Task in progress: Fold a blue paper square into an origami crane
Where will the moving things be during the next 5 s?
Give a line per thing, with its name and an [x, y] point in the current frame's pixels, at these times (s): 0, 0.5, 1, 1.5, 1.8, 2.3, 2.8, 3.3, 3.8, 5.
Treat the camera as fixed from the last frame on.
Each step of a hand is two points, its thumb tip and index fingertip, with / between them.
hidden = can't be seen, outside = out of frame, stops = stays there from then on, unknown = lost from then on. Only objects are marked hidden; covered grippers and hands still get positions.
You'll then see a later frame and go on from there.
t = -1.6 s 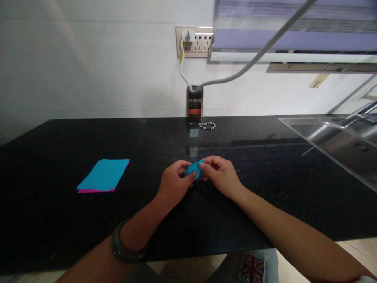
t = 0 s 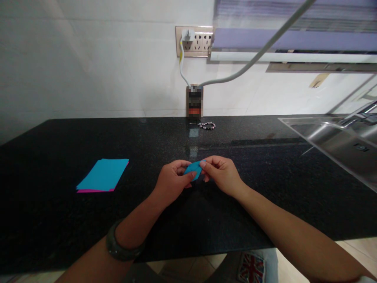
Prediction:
folded blue origami paper: [195, 170] [195, 170] [196, 167] [196, 168] [196, 169] [192, 168] [190, 168] [193, 172] [195, 174] [195, 177]
left hand: [198, 173]/[195, 168] [198, 173]/[194, 168] [197, 172]/[196, 163] [197, 173]/[197, 163] [196, 175]/[199, 163] [189, 168]/[189, 155] [191, 164]/[191, 165] [194, 170]/[193, 169] [194, 169]/[196, 169] [194, 166]/[196, 170]
right hand: [202, 163]/[201, 169] [202, 162]/[203, 169] [197, 172]/[200, 175] [198, 169]/[203, 173] [201, 165]/[205, 170] [199, 171]/[203, 178] [199, 165]/[200, 169] [195, 168]/[197, 170] [198, 174]/[202, 183] [196, 170]/[200, 178]

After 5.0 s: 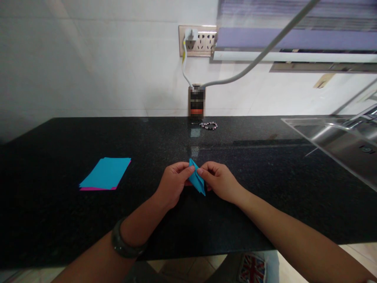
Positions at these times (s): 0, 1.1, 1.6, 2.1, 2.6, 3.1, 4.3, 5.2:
folded blue origami paper: [197, 178] [197, 182] [198, 186] [197, 187] [196, 189] [199, 191] [201, 167] [198, 169]
left hand: [196, 167]/[198, 171] [196, 167]/[196, 172] [198, 170]/[198, 172] [198, 171]/[199, 173] [200, 173]/[200, 174] [202, 174]/[201, 176] [200, 172]/[201, 168] [198, 168]/[198, 160]
right hand: [198, 171]/[202, 179] [198, 172]/[201, 179] [198, 172]/[200, 176] [196, 174]/[202, 178] [197, 177]/[204, 180] [200, 179]/[205, 181] [205, 169]/[201, 168] [202, 167]/[203, 167]

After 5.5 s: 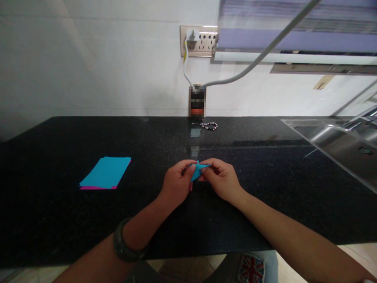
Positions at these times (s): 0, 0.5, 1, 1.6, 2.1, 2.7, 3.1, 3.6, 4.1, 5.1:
left hand: [197, 166]/[198, 164] [196, 167]/[198, 166] [197, 167]/[198, 167] [197, 168]/[199, 168] [198, 168]/[199, 170] [200, 169]/[202, 172] [202, 170]/[203, 171] [204, 171]/[199, 163] [199, 168]/[196, 163] [197, 171]/[198, 172]
right hand: [201, 169]/[199, 167] [204, 168]/[199, 165] [206, 165]/[201, 166] [208, 164]/[202, 169] [200, 170]/[201, 170] [202, 166]/[204, 174] [206, 163]/[209, 179] [210, 160]/[210, 177] [204, 165]/[206, 170] [205, 171]/[201, 174]

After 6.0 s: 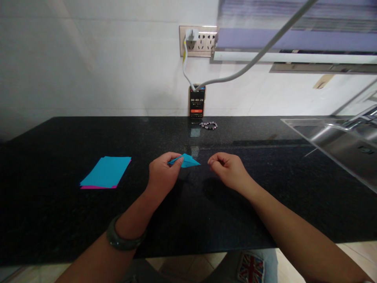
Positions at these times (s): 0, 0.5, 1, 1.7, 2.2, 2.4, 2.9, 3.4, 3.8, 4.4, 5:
folded blue origami paper: [187, 161] [193, 173] [194, 174] [196, 174] [198, 171] [198, 170] [201, 167] [202, 165] [206, 161] [196, 163] [200, 164]
left hand: [184, 160]/[184, 158] [194, 165]/[193, 159] [195, 165]/[195, 167] [196, 166]/[196, 170] [197, 168]/[194, 174] [200, 169]/[197, 173] [202, 171]/[203, 175] [202, 172]/[198, 184] [202, 174]/[200, 180] [195, 164]/[195, 173] [201, 170]/[198, 180]
right hand: [211, 163]/[209, 169] [194, 176]/[199, 186] [195, 176]/[197, 167] [194, 178]/[199, 184] [197, 171]/[202, 178] [200, 170]/[205, 178] [201, 165]/[201, 171] [202, 164]/[203, 172] [208, 158]/[214, 168] [199, 169]/[202, 174] [201, 166]/[201, 171]

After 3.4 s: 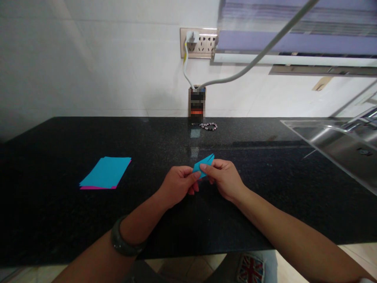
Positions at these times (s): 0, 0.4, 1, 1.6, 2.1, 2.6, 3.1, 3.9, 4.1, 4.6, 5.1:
folded blue origami paper: [202, 167] [206, 162] [196, 164] [200, 165] [204, 169] [200, 163] [196, 161] [196, 170] [194, 166] stops
left hand: [202, 173]/[198, 186] [202, 175]/[200, 181] [195, 165]/[195, 174] [201, 171]/[199, 182] [202, 175]/[197, 188] [190, 162]/[187, 172] [183, 155]/[186, 165] [198, 170]/[199, 171] [194, 164]/[197, 168] [193, 162]/[198, 169] [194, 163]/[200, 170]
right hand: [202, 166]/[203, 173] [209, 159]/[214, 169] [199, 170]/[202, 175] [201, 168]/[202, 172] [202, 165]/[204, 170] [209, 157]/[213, 169] [210, 159]/[213, 167] [203, 168]/[200, 164] [202, 172]/[199, 166] [201, 174]/[198, 171] [202, 172]/[198, 174]

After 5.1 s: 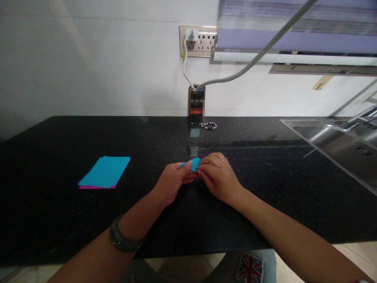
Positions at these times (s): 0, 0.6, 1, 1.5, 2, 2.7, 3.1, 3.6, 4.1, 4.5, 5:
left hand: [193, 162]/[199, 169] [195, 163]/[199, 172] [194, 163]/[199, 168] [199, 169]/[199, 171] [194, 165]/[195, 171] [196, 165]/[196, 172] [199, 169]/[198, 168] [198, 169]/[197, 169] [195, 166]/[194, 174] [193, 162]/[194, 170] [196, 166]/[196, 169]
right hand: [201, 171]/[197, 173] [202, 171]/[199, 174] [202, 169]/[200, 171] [203, 168]/[200, 173] [202, 166]/[201, 156] [200, 170]/[199, 171] [199, 170]/[199, 171] [199, 171]/[200, 177] [200, 168]/[199, 170] [197, 172]/[200, 177] [197, 172]/[198, 176]

